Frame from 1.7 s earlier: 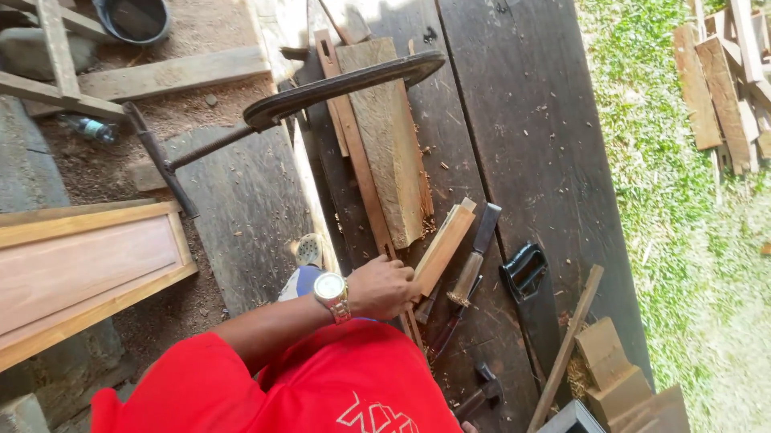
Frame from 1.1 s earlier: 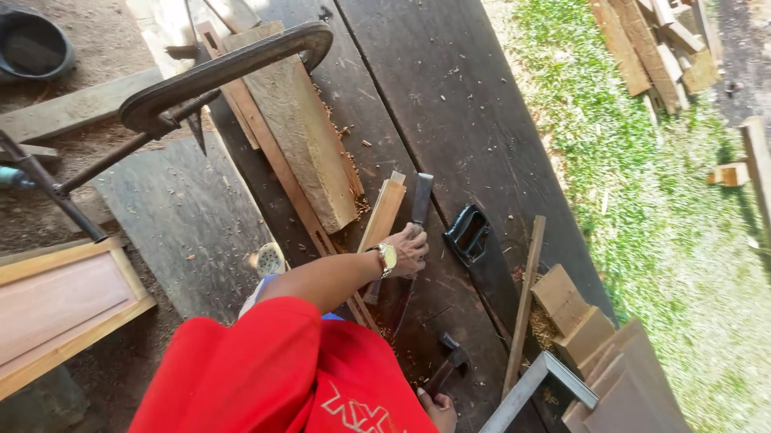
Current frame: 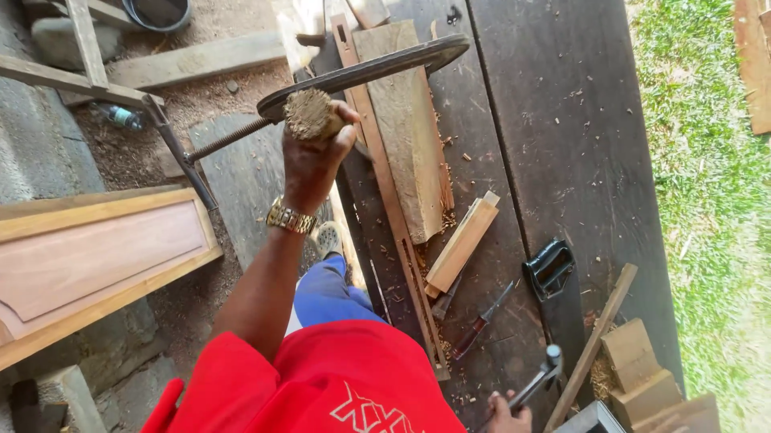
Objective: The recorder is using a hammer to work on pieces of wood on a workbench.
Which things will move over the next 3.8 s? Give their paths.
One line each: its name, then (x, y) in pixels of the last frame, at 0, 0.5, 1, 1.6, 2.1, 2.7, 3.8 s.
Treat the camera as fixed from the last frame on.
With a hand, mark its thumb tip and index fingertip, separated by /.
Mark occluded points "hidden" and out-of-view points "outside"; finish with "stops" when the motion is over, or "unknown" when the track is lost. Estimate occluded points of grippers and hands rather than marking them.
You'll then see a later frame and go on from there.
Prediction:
claw hammer: (528, 390) (508, 345) (505, 333) (488, 307) (479, 304) (466, 299) (457, 208)
left hand: (349, 130)/(348, 119) (352, 122)/(346, 121) (339, 120)/(331, 115) (355, 103)/(343, 102) (345, 109)/(336, 107) (350, 106)/(340, 105) (360, 108)/(346, 103)
right hand: (495, 394)/(510, 396) (499, 342)/(516, 336) (487, 335)/(502, 324) (478, 311)/(492, 297) (469, 311)/(485, 295) (461, 305)/(477, 288) (452, 244)/(485, 201)

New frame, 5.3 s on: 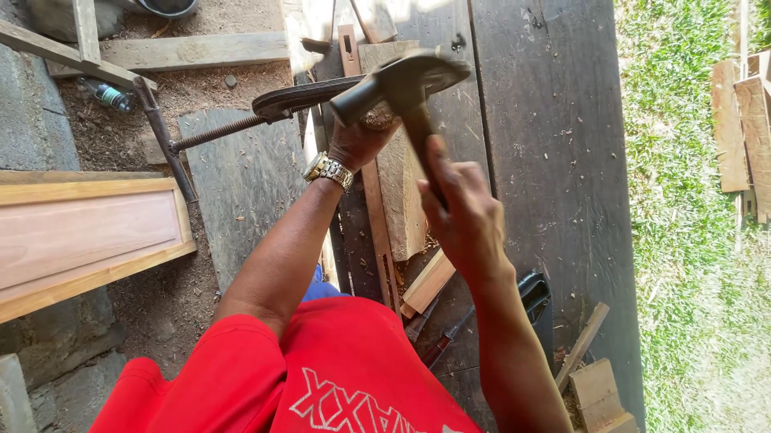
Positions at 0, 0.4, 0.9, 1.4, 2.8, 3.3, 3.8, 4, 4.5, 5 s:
wooden-handled chisel: (376, 118) (380, 109) (368, 111) (356, 103) (353, 95) (354, 103) (365, 129) (355, 133) (364, 133) (368, 133)
claw hammer: (420, 130) (444, 120) (417, 126) (454, 150) (481, 171) (476, 166) (482, 146) (466, 147) (443, 143) (432, 143)
left hand: (401, 118)/(381, 77) (400, 113)/(376, 76) (395, 115)/(381, 87) (392, 119)/(378, 99) (390, 97)/(378, 94) (391, 104)/(379, 100) (386, 123)/(362, 95) (379, 129)/(372, 103) (389, 135)/(376, 115) (391, 135)/(377, 109)
right hand: (422, 186)/(441, 145) (430, 184)/(458, 142) (419, 189)/(437, 144) (446, 211)/(475, 164) (462, 222)/(498, 179) (459, 221)/(494, 178) (466, 207)/(512, 160) (454, 198)/(505, 159) (438, 200)/(467, 157) (428, 203)/(451, 158)

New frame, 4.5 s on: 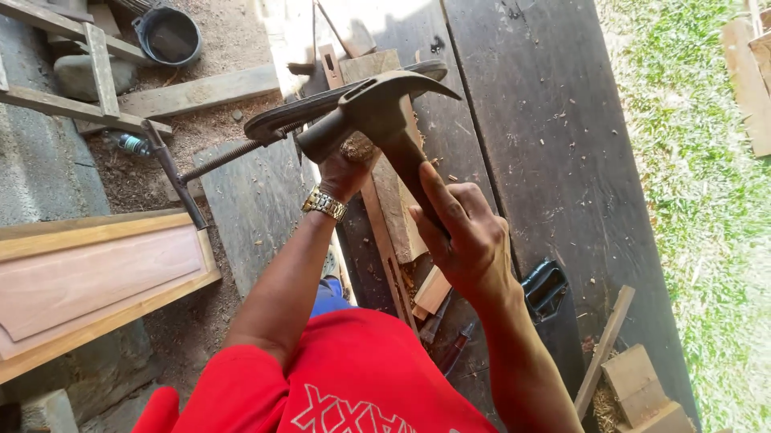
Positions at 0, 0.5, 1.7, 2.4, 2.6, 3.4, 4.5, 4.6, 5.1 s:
wooden-handled chisel: (358, 148) (360, 148) (329, 120) (338, 129) (341, 131) (352, 149) (349, 138) (347, 138) (330, 120)
claw hammer: (404, 154) (398, 154) (443, 173) (440, 166) (433, 163) (387, 159) (427, 182) (450, 186) (490, 197)
left hand: (383, 146)/(367, 129) (383, 147)/(366, 124) (365, 121)/(356, 119) (364, 137)/(360, 128) (373, 145)/(350, 120) (379, 143)/(367, 121) (379, 140)/(363, 127) (380, 136)/(364, 132) (367, 121)/(359, 121)
right hand: (411, 209)/(423, 166) (407, 212)/(416, 167) (439, 228)/(463, 183) (438, 227)/(462, 179) (435, 226)/(457, 180) (406, 215)/(408, 168) (425, 230)/(451, 186) (438, 232)/(472, 191) (459, 237)/(499, 204)

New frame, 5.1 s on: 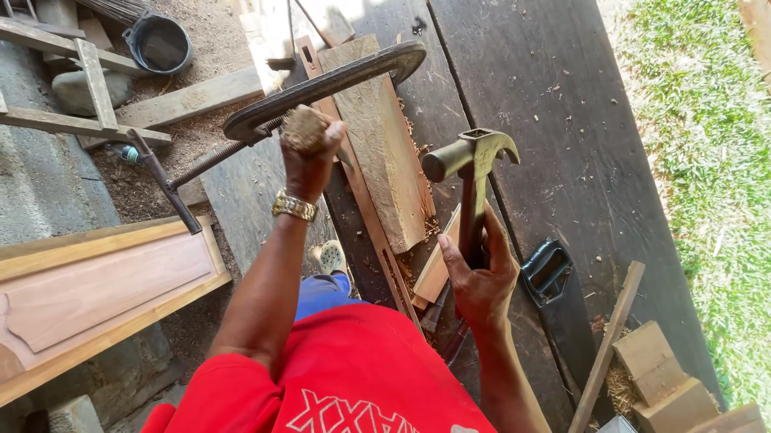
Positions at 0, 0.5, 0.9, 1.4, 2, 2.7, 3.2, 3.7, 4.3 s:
wooden-handled chisel: (307, 131) (321, 139) (323, 141) (328, 157) (343, 175) (340, 147) (321, 148) (332, 150) (329, 153)
claw hammer: (473, 198) (470, 194) (471, 185) (438, 186) (366, 182) (375, 184) (400, 187) (411, 182) (413, 206)
left hand: (345, 129)/(338, 129) (356, 136)/(347, 134) (359, 139)/(349, 134) (362, 156)/(349, 144) (367, 162)/(359, 144) (370, 163)/(355, 141) (354, 146)/(345, 140) (358, 164)/(340, 141) (364, 171)/(355, 156)
right hand: (445, 241)/(483, 205) (443, 239)/(485, 200) (443, 234)/(486, 194) (430, 239)/(469, 189) (393, 230)/(390, 190) (401, 238)/(393, 195) (415, 242)/(420, 201) (422, 240)/(431, 200) (420, 248)/(437, 218)

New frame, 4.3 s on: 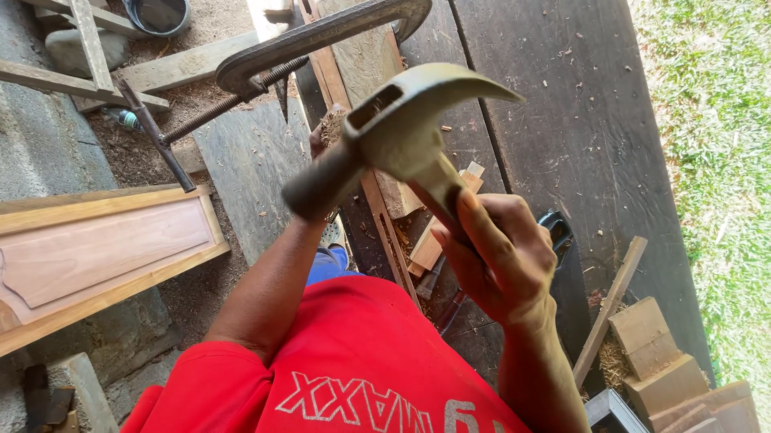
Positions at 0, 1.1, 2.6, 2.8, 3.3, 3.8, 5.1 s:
wooden-handled chisel: (336, 125) (339, 128) (342, 137) (354, 159) hidden hidden (383, 151)
claw hammer: (434, 178) (380, 167) (411, 159) (411, 162) (393, 193) (389, 192) (492, 346)
left hand: (372, 145)/(363, 129) (377, 142)/(361, 118) (375, 157)/(367, 137) (378, 162)/(364, 137) (380, 156)/(366, 147) (385, 149)/(372, 142) (364, 215)/(365, 201)
right hand: (437, 224)/(463, 190) (405, 215)/(400, 171) (429, 217)/(435, 176) (430, 220)/(440, 178) (412, 227)/(411, 194) (407, 228)/(406, 192) (470, 357)/(490, 359)

